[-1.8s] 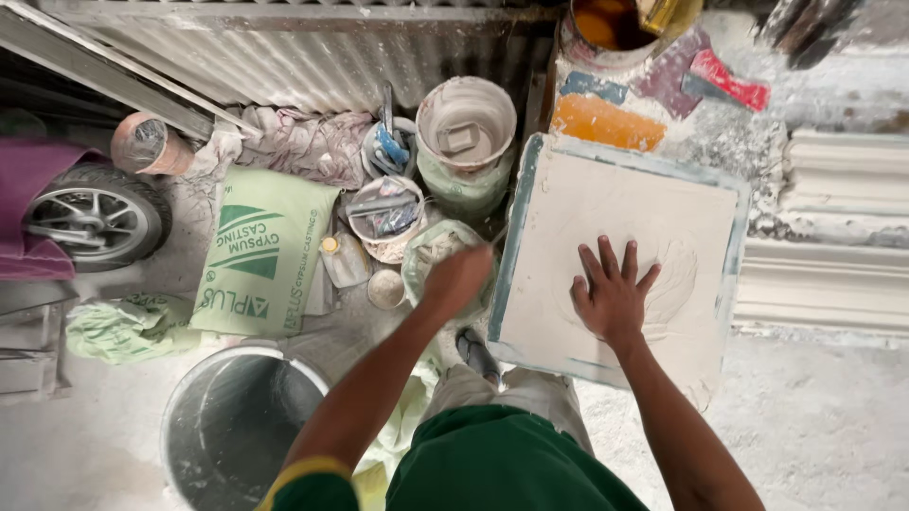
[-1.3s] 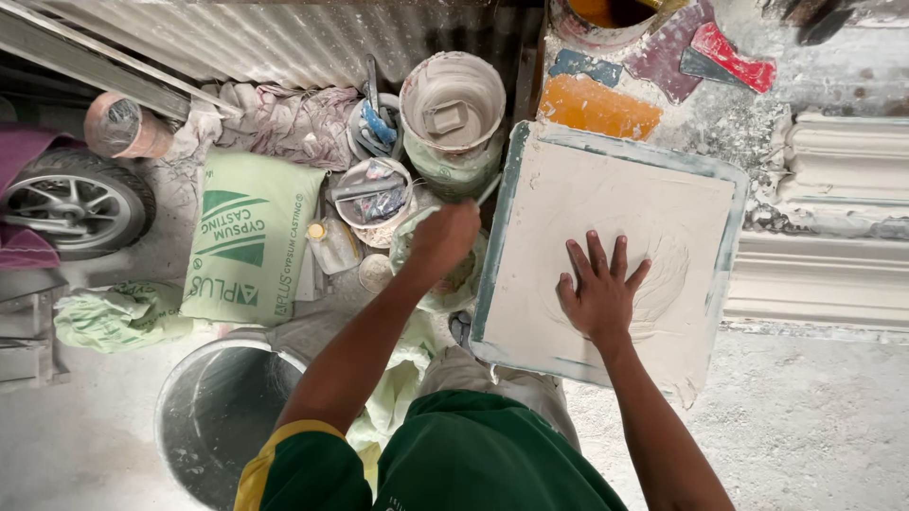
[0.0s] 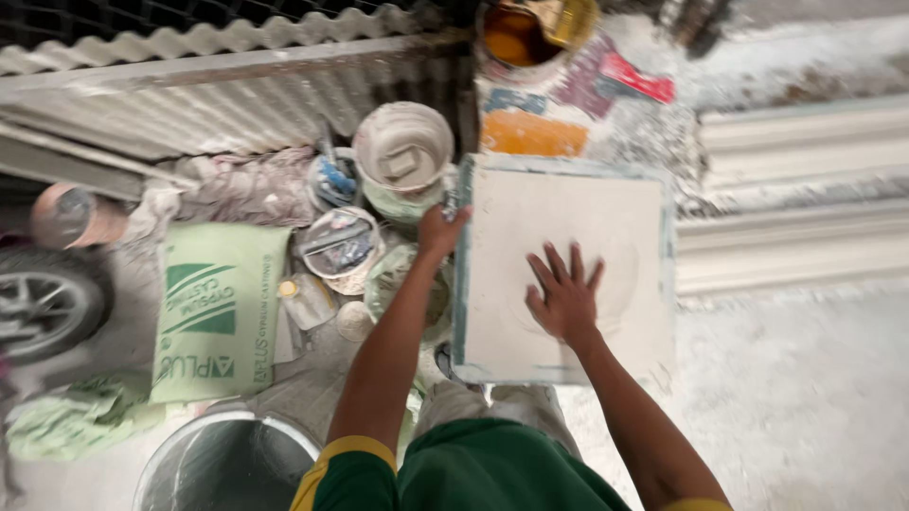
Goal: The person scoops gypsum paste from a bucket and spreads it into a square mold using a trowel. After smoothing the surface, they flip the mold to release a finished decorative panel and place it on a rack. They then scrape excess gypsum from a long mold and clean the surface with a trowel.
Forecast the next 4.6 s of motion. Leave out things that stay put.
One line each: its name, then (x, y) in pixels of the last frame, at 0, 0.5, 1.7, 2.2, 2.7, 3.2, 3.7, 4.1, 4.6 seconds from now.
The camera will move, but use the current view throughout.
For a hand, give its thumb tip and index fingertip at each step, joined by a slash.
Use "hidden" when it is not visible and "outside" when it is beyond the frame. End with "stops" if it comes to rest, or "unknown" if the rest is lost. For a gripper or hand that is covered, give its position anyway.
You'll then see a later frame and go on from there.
square teal mold filled with white gypsum: (565, 271) (579, 263) (587, 243) (607, 244) (582, 219) (568, 206) stops
small plaster-covered metal scraper: (450, 196) (458, 190) (398, 276) (457, 232) (441, 262) (437, 245) (467, 336) (466, 311) (454, 271)
left hand: (479, 199)/(457, 211) (485, 197)/(477, 209) (425, 272)/(419, 278) (479, 247)/(461, 258) (465, 266)/(442, 272) (458, 253)/(441, 261) (483, 375)/(477, 327) (480, 345)/(469, 307) (465, 295)/(460, 266)
right hand: (531, 289)/(532, 256) (649, 385)/(643, 380) (708, 231)/(697, 268) (707, 213)/(698, 246) (670, 140)/(668, 172) (658, 142)/(662, 170) (529, 226)/(522, 195) stops

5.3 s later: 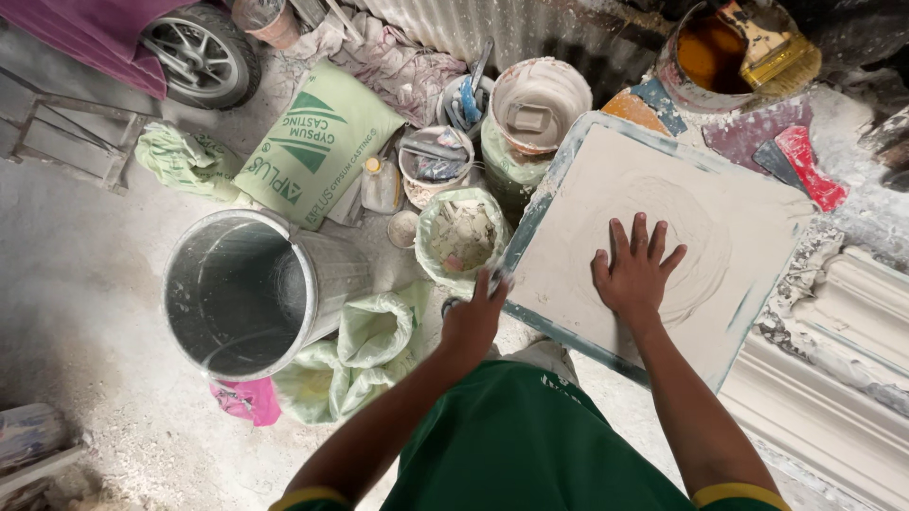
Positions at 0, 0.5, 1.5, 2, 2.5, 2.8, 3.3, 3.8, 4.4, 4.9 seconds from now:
square teal mold filled with white gypsum: (652, 251) (652, 251) (652, 251) (652, 251) (652, 251) (652, 251) (652, 251) (652, 251) (649, 266) (637, 263)
small plaster-covered metal scraper: (496, 278) (494, 250) (529, 193) (545, 165) (521, 230) (574, 135) (568, 138) (583, 132) (566, 161) (495, 314)
left hand: (485, 314)/(503, 281) (492, 279)/(487, 252) (493, 267)/(503, 250) (539, 167)/(549, 154) (514, 252)/(534, 232) (567, 163)/(589, 144) (558, 163)/(580, 143) (572, 158)/(598, 130) (574, 175)/(561, 179) (506, 297)/(507, 298)
right hand: (601, 255)/(615, 222) (603, 254)/(618, 221) (605, 257)/(620, 226) (599, 264)/(614, 233) (590, 266)/(604, 235) (590, 265)/(605, 233) (588, 266)/(603, 234) (598, 263)/(615, 231) (750, 290)/(758, 333) (740, 190)/(786, 195)

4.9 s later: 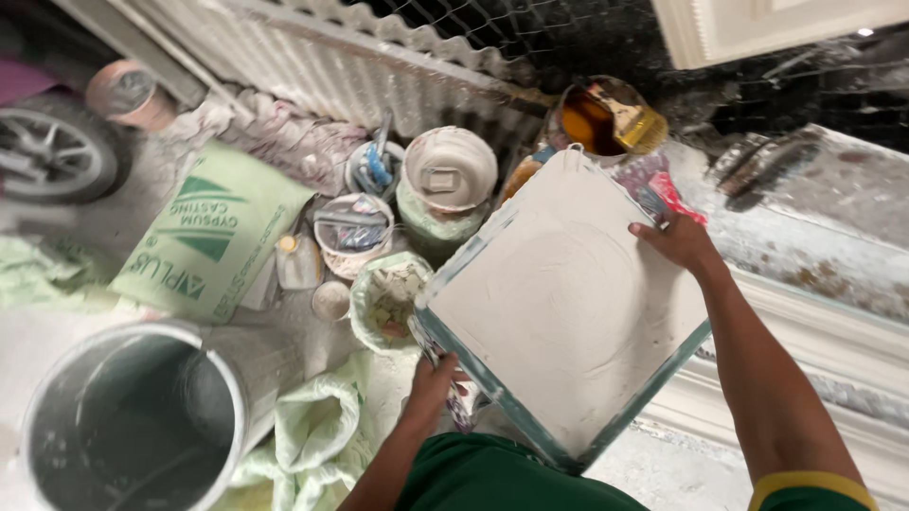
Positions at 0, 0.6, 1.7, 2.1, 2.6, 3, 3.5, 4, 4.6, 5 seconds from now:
square teal mold filled with white gypsum: (568, 307) (553, 329) (571, 324) stops
small plaster-covered metal scraper: (445, 375) (485, 441) (452, 348) (454, 334) (452, 337) (463, 285) (450, 334) (468, 269) (400, 404) (431, 336)
left hand: (453, 356)/(452, 356) (488, 422)/(482, 413) (448, 392)/(459, 355) (452, 369)/(465, 340) (447, 369)/(461, 340) (465, 308)/(475, 287) (446, 364)/(459, 337) (467, 294)/(475, 269) (403, 425)/(404, 414) (435, 315)/(432, 318)
right hand: (627, 228)/(658, 225) (562, 235)/(582, 222) (540, 341)/(546, 309) (540, 342)/(546, 311) (539, 343)/(545, 313) (538, 344)/(546, 313) (538, 344)/(545, 313) (541, 340)/(547, 309) (532, 345)/(540, 312) (532, 346)/(539, 312)

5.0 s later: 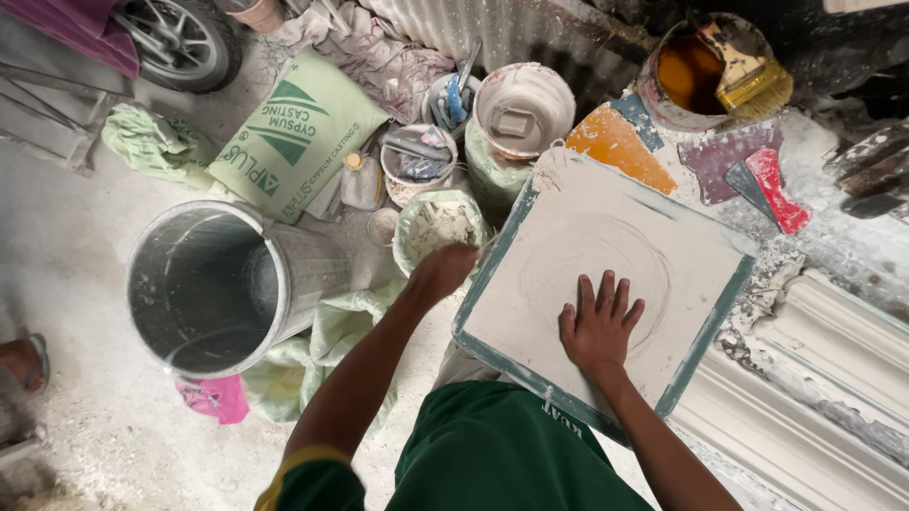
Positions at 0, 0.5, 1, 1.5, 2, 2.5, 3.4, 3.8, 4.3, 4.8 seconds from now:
small plaster-covered metal scraper: (467, 274) (523, 202) (528, 225) (525, 219) (540, 189) (536, 188) (536, 174) (552, 165) (538, 156) (568, 169)
left hand: (476, 255)/(473, 258) (515, 213)/(511, 216) (503, 258)/(537, 236) (525, 239)/(541, 219) (529, 223)/(542, 205) (533, 209)/(546, 195) (520, 187)/(542, 185) (523, 177)/(548, 178) (517, 171)/(538, 185) (526, 164)/(546, 184)
right hand: (567, 311)/(585, 279) (582, 182)/(583, 155) (571, 195)/(584, 184) (573, 214)/(575, 209) (575, 215)/(576, 208) (576, 216)/(577, 207) (569, 220)/(572, 212) (567, 222)/(570, 215) (568, 222)/(569, 214) (636, 275)/(640, 258)

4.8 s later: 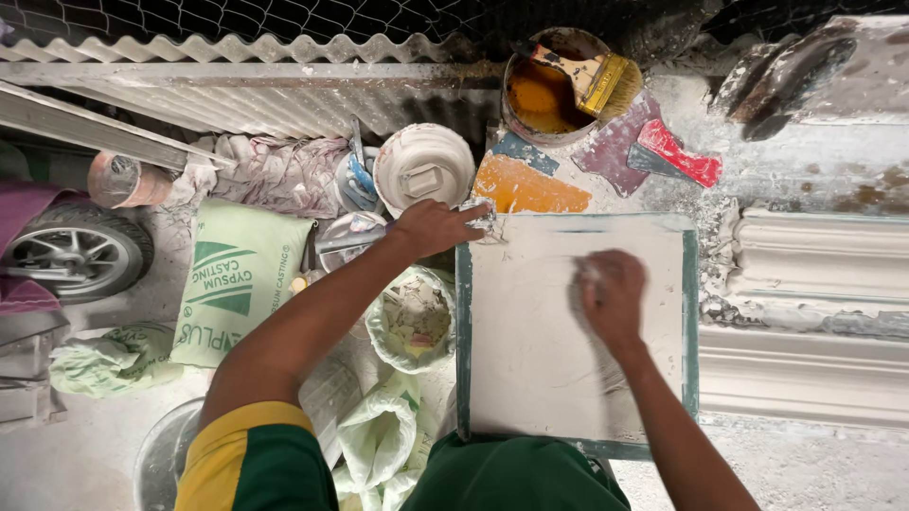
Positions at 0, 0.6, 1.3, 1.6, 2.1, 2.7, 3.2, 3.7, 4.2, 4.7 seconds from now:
small plaster-covered metal scraper: (479, 216) (460, 222) (490, 218) (501, 218) (487, 224) (560, 223) (621, 220) (628, 231) (633, 225) (650, 231)
left hand: (439, 232)/(467, 238) (426, 242)/(454, 243) (453, 233)/(480, 241) (466, 237)/(488, 242) (461, 239)/(490, 250) (536, 245)/(556, 249) (599, 238)/(606, 241) (608, 248)/(619, 250) (617, 242)/(632, 247) (626, 250)/(637, 252)
right hand: (590, 280)/(585, 265) (665, 295)/(705, 276) (663, 295)/(705, 277) (662, 296)/(704, 277) (659, 297)/(701, 279) (658, 298)/(699, 280) (655, 294)/(697, 276) (647, 294)/(689, 277) (638, 294)/(679, 278) (637, 293)/(675, 274)

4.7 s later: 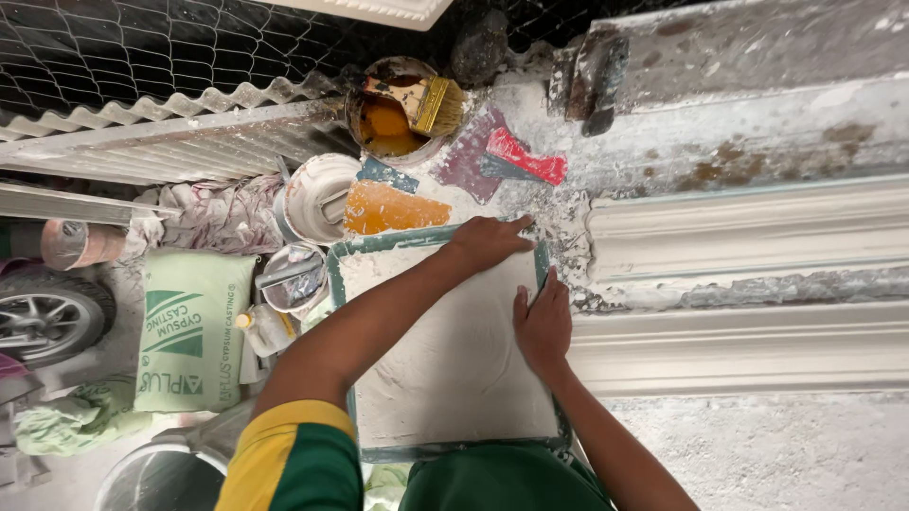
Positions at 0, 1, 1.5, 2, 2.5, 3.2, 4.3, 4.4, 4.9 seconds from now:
small plaster-covered metal scraper: (530, 229) (466, 202) (432, 218) (399, 233) (368, 247) (379, 250) hidden hidden (377, 258)
left hand: (509, 250)/(523, 250) (454, 217)/(462, 212) (397, 213)/(395, 215) (368, 232)/(369, 228) (383, 273)/(359, 250) (394, 245)/(375, 231) (524, 220)/(517, 202) (513, 204)/(512, 199) (390, 266)/(375, 252)
right hand: (522, 290)/(557, 267) (523, 288)/(553, 262) (520, 286)/(552, 260) (518, 284)/(548, 258) (522, 284)/(553, 258) (522, 284)/(552, 258) (527, 284)/(543, 263) (532, 283)/(547, 262) (579, 262)/(577, 282)

